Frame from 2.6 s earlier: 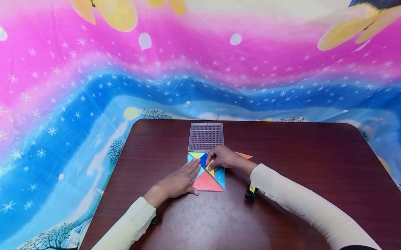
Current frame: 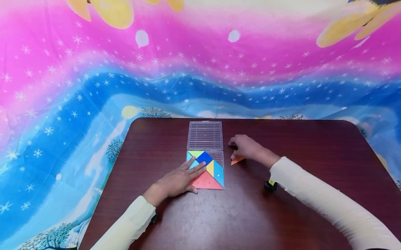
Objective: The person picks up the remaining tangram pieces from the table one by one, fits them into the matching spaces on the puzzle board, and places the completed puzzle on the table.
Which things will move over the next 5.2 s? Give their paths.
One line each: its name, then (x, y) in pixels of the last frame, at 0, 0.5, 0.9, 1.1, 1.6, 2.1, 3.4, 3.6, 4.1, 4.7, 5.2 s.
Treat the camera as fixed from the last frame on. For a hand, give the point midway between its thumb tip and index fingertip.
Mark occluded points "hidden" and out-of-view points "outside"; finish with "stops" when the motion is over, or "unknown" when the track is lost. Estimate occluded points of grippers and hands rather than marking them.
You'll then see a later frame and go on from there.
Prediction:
orange triangle tangram piece: (238, 158) (236, 157) (236, 157) (236, 157) (241, 156) (238, 150) (221, 147) (218, 148) (216, 152) (216, 155) (216, 155)
right hand: (231, 151) (236, 157) (237, 156) (238, 154) (242, 152) (239, 146) (224, 143) (221, 144) (219, 149) (218, 153) (219, 153)

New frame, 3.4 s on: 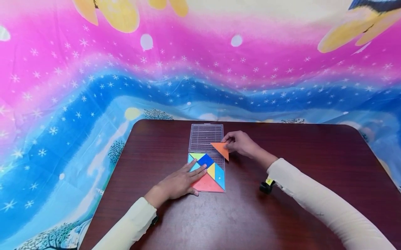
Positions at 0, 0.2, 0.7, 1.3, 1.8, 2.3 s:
orange triangle tangram piece: (222, 149) (220, 150) (217, 154) (218, 157) stops
right hand: (225, 146) (222, 146) (220, 152) (220, 155) stops

